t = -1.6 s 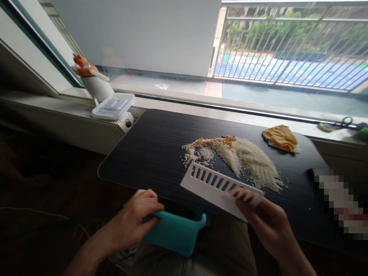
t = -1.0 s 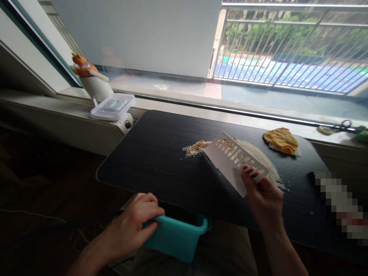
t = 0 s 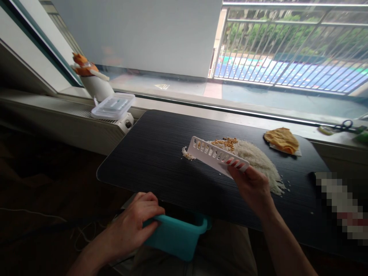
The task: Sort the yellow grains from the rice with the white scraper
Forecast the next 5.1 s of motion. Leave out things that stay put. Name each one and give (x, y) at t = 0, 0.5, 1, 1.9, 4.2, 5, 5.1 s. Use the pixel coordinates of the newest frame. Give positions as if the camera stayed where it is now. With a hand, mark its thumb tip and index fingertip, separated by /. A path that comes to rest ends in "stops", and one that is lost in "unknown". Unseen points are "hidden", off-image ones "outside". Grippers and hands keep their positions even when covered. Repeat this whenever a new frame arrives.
white slotted scraper: (216, 157) (222, 157) (217, 161) (219, 153) (218, 155) (229, 167) (228, 167)
pile of rice and yellow grains: (241, 155) (243, 153) (241, 154) (251, 154) (247, 153) stops
right hand: (228, 167)/(225, 165) (233, 165)/(231, 163) (231, 170)/(228, 167) (230, 156)/(229, 153) (231, 164)/(225, 161) (243, 178)/(236, 174) (243, 179)/(237, 175)

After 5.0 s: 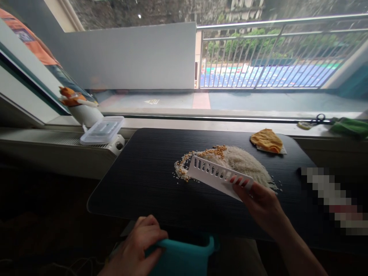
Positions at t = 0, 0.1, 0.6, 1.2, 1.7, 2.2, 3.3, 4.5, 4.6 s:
white slotted scraper: (220, 177) (219, 177) (230, 202) (177, 219) (217, 173) (212, 174) (236, 198) (222, 174) (200, 181)
teal plastic container: (179, 253) (180, 254) (180, 259) (156, 255) (174, 259) (173, 260) (173, 259) (167, 260) (162, 257)
pile of rice and yellow grains: (233, 163) (232, 163) (228, 167) (228, 167) (231, 161) (231, 161) (229, 165) (231, 155) (230, 164)
left hand: (156, 247)/(168, 243) (156, 247)/(169, 243) (155, 248)/(167, 248) (135, 247)/(146, 247) (151, 247)/(162, 246) (151, 247)/(163, 246) (152, 245)/(163, 247) (147, 244)/(157, 244) (142, 246)/(153, 244)
right hand: (234, 187)/(228, 183) (234, 188)/(229, 184) (248, 212)/(242, 207) (200, 215)/(192, 215) (229, 179)/(227, 176) (225, 182)/(223, 178) (252, 207)/(250, 202) (232, 181)/(231, 176) (215, 188)/(212, 185)

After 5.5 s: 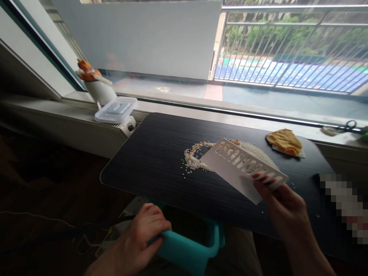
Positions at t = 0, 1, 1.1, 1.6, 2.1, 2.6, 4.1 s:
white slotted scraper: (241, 169) (241, 172) (245, 172) (236, 164) (229, 163) (221, 157) (154, 190)
teal plastic container: (184, 238) (184, 251) (182, 255) (184, 238) (186, 237) (184, 237) (134, 226)
pile of rice and yellow grains: (246, 150) (246, 150) (246, 150) (248, 149) (247, 149) (252, 152) (232, 162)
left hand: (154, 232)/(170, 232) (157, 272)/outside (158, 271)/outside (169, 260)/(176, 264) (166, 245)/(175, 261) (163, 248)/(172, 258) (108, 237)/(126, 238)
right hand: (253, 182)/(254, 177) (259, 187)/(256, 179) (262, 186)/(258, 178) (249, 167)/(246, 164) (243, 166)/(240, 164) (233, 161)/(231, 158) (176, 189)/(170, 188)

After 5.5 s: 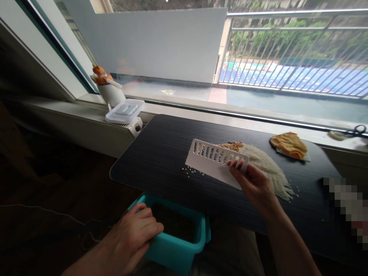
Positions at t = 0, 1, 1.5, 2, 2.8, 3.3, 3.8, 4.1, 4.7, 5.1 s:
white slotted scraper: (216, 163) (224, 148) (214, 152) (216, 156) (221, 159) (219, 159) (220, 160) (215, 164) (196, 180) (220, 154)
pile of rice and yellow grains: (250, 159) (255, 153) (249, 154) (250, 154) (255, 155) (253, 154) (253, 154) (249, 156) (245, 162) (254, 155)
left hand: (143, 235)/(163, 237) (145, 236)/(160, 243) (145, 236)/(157, 246) (146, 236)/(164, 240) (145, 236)/(164, 240) (146, 236)/(164, 241) (147, 236)/(165, 239) (148, 235)/(166, 239) (147, 237)/(159, 246) (145, 236)/(165, 238)
right hand: (231, 168)/(227, 165) (236, 152)/(233, 150) (228, 153)/(224, 152) (232, 160)/(228, 157) (236, 163)/(232, 160) (233, 159)/(230, 158) (234, 161)/(230, 159) (231, 164)/(226, 164) (216, 183)/(210, 183) (234, 154)/(231, 152)

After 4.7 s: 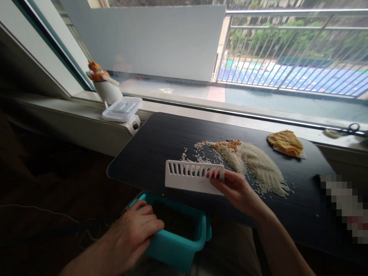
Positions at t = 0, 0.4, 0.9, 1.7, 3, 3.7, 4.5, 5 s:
white slotted scraper: (194, 177) (218, 151) (215, 158) (190, 183) (208, 152) (189, 187) (247, 170) (256, 144)
teal plastic container: (172, 229) (171, 228) (171, 227) (166, 226) (165, 224) (164, 225) (180, 229) (189, 229)
pile of rice and yellow grains: (243, 159) (252, 152) (248, 152) (244, 160) (245, 152) (240, 160) (257, 155) (241, 158)
left hand: (145, 234)/(158, 243) (144, 233)/(163, 235) (144, 232)/(157, 241) (140, 233)/(156, 236) (141, 230)/(157, 233) (142, 229)/(155, 235) (157, 234)/(172, 240) (162, 232)/(181, 237)
right hand: (214, 180)/(209, 180) (232, 151)/(229, 150) (229, 156)/(226, 156) (205, 179)/(200, 180) (219, 153)/(218, 151) (205, 188)/(199, 188) (255, 181)/(253, 178) (268, 155)/(265, 148)

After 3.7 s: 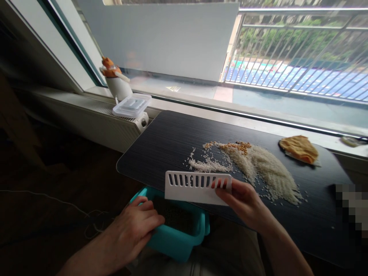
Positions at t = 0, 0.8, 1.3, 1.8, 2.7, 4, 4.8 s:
white slotted scraper: (198, 187) (258, 174) (268, 148) (240, 137) (222, 145) (237, 166) (229, 171)
teal plastic container: (171, 223) (186, 229) (196, 230) (196, 228) (194, 229) (198, 233) (195, 232)
pile of rice and yellow grains: (253, 164) (271, 160) (251, 162) (245, 159) (252, 164) (259, 162) (259, 164)
left hand: (150, 226)/(162, 232) (164, 232)/(179, 239) (169, 230)/(188, 237) (169, 230)/(186, 239) (166, 234)/(182, 242) (173, 234)/(184, 246) (174, 228)/(184, 237)
right hand: (215, 189)/(208, 190) (266, 186)/(264, 183) (282, 160)/(277, 153) (252, 140)/(246, 139) (234, 150)/(228, 146) (253, 171)/(246, 167) (250, 183)/(245, 177)

